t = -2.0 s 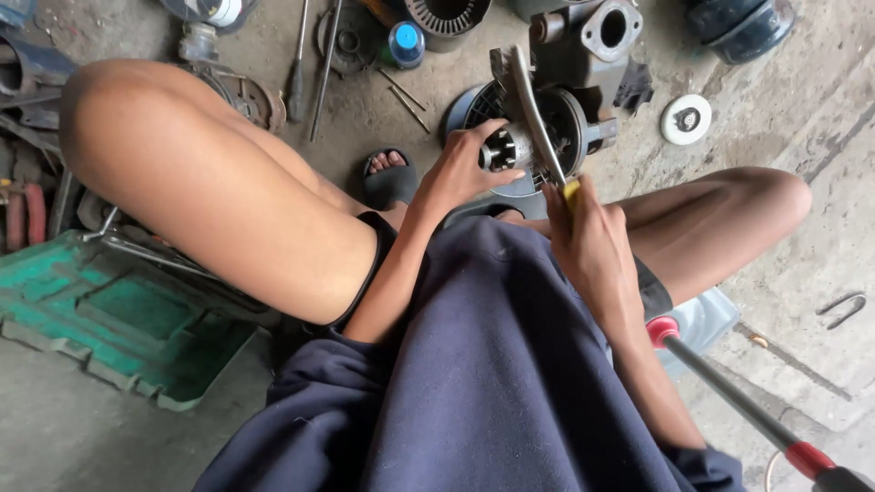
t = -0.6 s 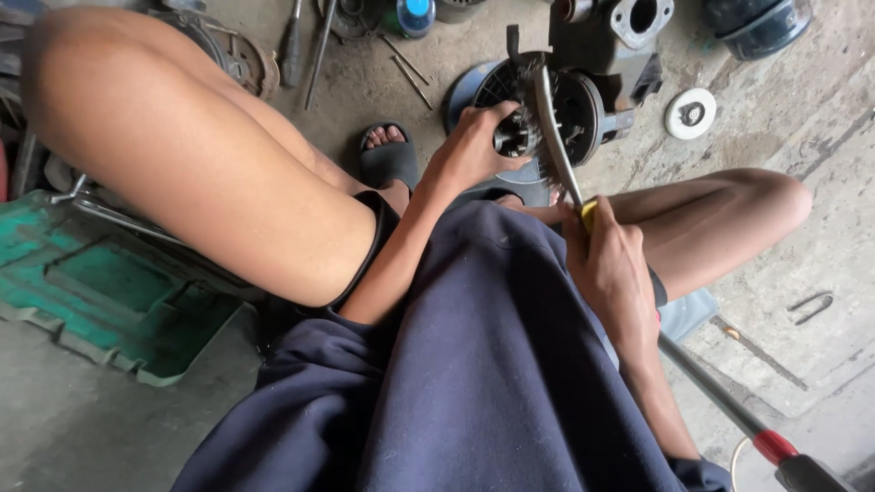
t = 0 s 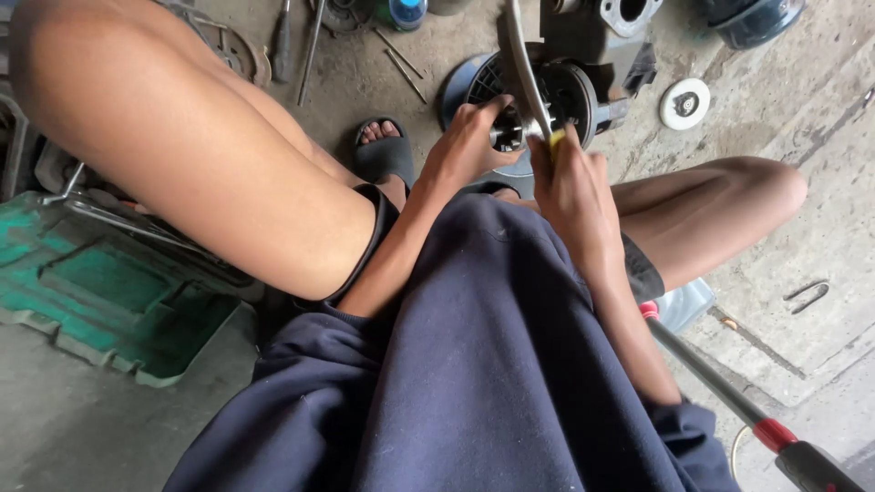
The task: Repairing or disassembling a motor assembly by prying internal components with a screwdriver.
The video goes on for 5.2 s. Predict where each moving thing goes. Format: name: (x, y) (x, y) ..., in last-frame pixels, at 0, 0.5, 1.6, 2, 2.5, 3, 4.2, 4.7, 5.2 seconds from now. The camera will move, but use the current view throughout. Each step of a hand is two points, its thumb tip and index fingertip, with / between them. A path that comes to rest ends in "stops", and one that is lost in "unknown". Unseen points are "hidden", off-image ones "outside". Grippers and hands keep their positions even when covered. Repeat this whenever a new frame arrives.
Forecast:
wire brush with yellow handle: (536, 104) (524, 70) (551, 183) (556, 98) (564, 156) (562, 179) (613, 164) (553, 89) (574, 103)
left hand: (519, 152)/(516, 104) (516, 153)/(520, 107) (515, 157)/(513, 106) (517, 152)/(513, 103) (517, 159)/(514, 108) (521, 160)/(518, 107) (525, 161)/(513, 109) (526, 165)/(509, 111) (533, 166)/(507, 108)
right hand: (528, 143)/(550, 160) (524, 105)/(544, 128) (543, 221)/(573, 234) (547, 140)/(571, 168) (555, 201)/(588, 218) (553, 223)/(583, 234) (613, 201)/(624, 235) (553, 133)/(575, 154) (573, 143)/(599, 177)

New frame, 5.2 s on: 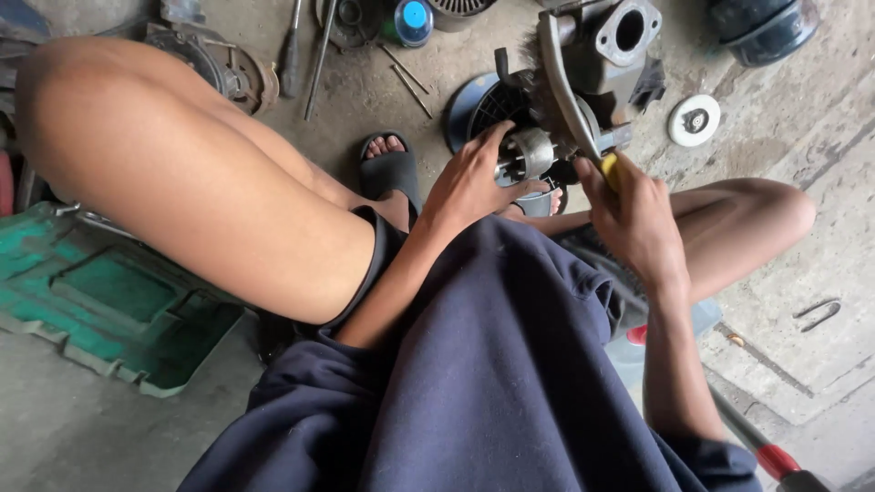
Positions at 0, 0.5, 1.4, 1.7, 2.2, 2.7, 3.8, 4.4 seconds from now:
wire brush with yellow handle: (577, 126) (590, 151) (539, 103) (589, 197) (553, 169) (561, 143) (551, 126) (549, 98)
cylindrical metal motor rotor: (526, 154) (523, 149) (511, 145) (523, 145) (521, 142) (514, 146) (522, 134) (523, 137)
left hand: (535, 185)/(509, 126) (515, 179)/(511, 122) (520, 168)/(507, 118) (505, 164)/(513, 110) (528, 172)/(509, 121) (524, 168)/(509, 120) (523, 158)/(511, 108) (523, 167)/(512, 110)
right hand: (576, 166)/(602, 200) (581, 194)/(603, 218) (534, 146)/(556, 154) (600, 240)/(623, 271) (557, 208)/(578, 219) (554, 186)/(579, 197) (546, 169)/(575, 172) (546, 143)/(572, 149)

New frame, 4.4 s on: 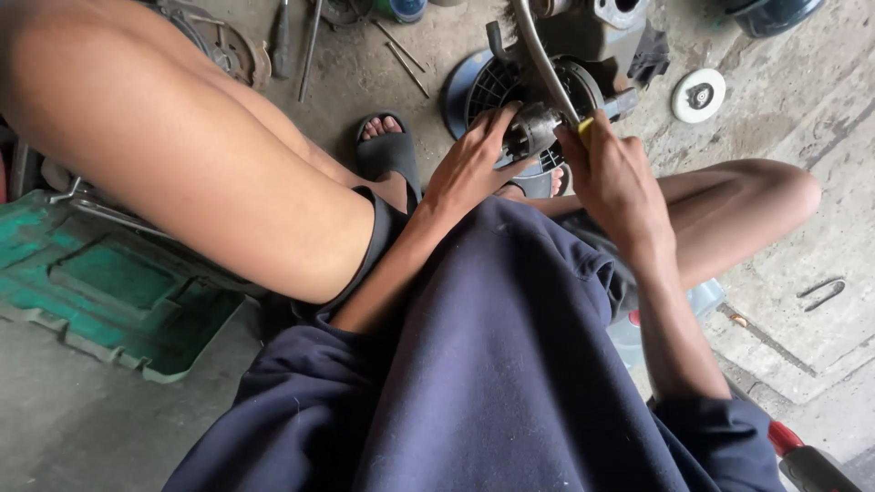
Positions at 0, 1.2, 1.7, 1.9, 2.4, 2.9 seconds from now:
wire brush with yellow handle: (556, 90) (558, 121) (547, 88) (598, 177) (587, 186) (575, 170)
right hand: (552, 136)/(579, 142) (545, 158)/(563, 162) (540, 125)/(562, 138) (603, 218)/(616, 237) (600, 227)/(623, 261) (576, 205)/(586, 208)

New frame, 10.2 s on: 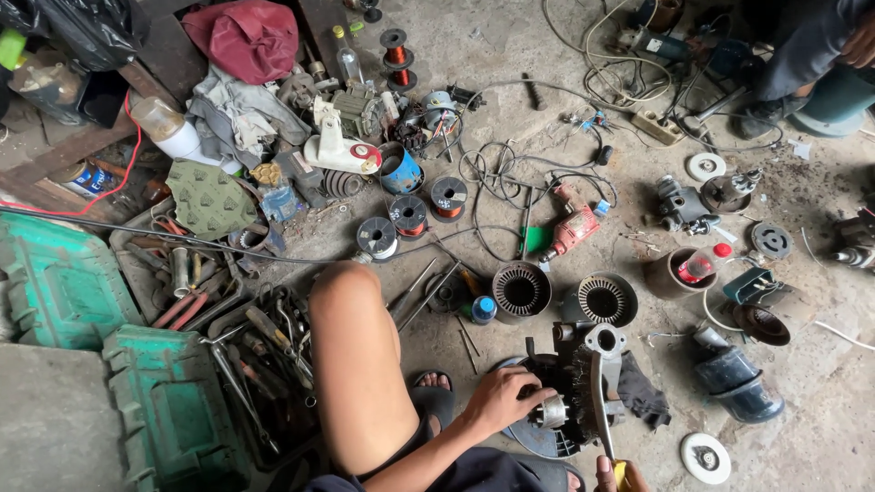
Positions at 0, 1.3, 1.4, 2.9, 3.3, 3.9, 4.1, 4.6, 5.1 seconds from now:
wire brush with yellow handle: (603, 429) (618, 461) (618, 461) (614, 451) (605, 450) (591, 448) (590, 430) (592, 434) (618, 452)
cylindrical metal motor rotor: (550, 410) (562, 424) (563, 425) (563, 416) (558, 413) (555, 417) (553, 415) (555, 430) (559, 427)
left hand: (552, 392)/(537, 385) (559, 408)/(543, 401) (559, 410)/(546, 401) (569, 464)/(547, 388) (555, 428)/(545, 381) (543, 437)/(542, 391) (543, 439)/(538, 404) (546, 452)/(538, 416) (553, 452)/(544, 401)
right hand: (603, 457)/(606, 467) outside outside outside unknown

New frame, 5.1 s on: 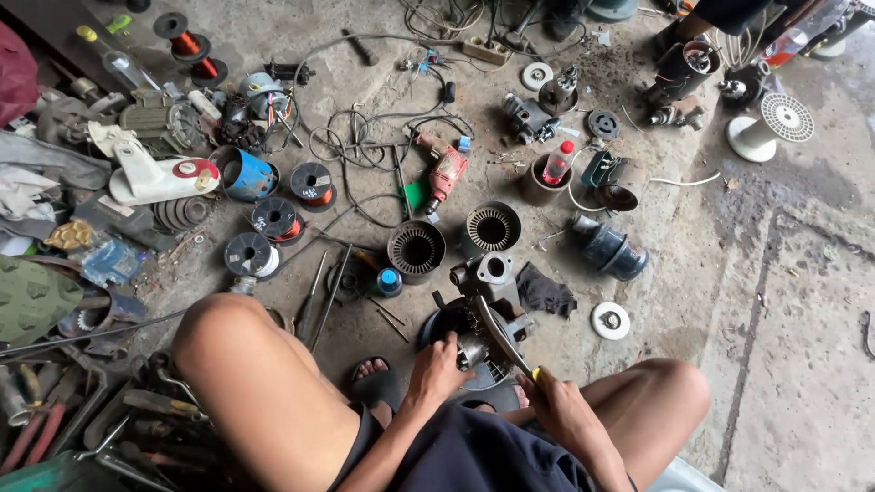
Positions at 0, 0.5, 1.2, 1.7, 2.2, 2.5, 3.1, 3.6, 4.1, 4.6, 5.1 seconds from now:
wire brush with yellow handle: (514, 353) (489, 333) (510, 373) (513, 374) (510, 372) (473, 336) (485, 338) (498, 341) (502, 347) (511, 358) (502, 351)
left hand: (473, 374)/(451, 335) (470, 371)/(453, 342) (463, 371)/(446, 332) (456, 370)/(440, 330) (458, 371)/(439, 330) (463, 374)/(449, 355) (462, 371)/(445, 352) (467, 369)/(449, 328) (467, 370)/(449, 329) (467, 363)/(450, 323) (466, 367)/(451, 335)
right hand: (522, 383)/(537, 397) (499, 360)/(514, 370) (523, 399)/(538, 405) (529, 402)/(544, 409) (526, 397)/(541, 404) (483, 363)/(496, 369) (500, 366)/(519, 374) (513, 369)/(528, 376) (513, 377)/(528, 384) (528, 389)/(543, 374) (518, 379)/(532, 379)

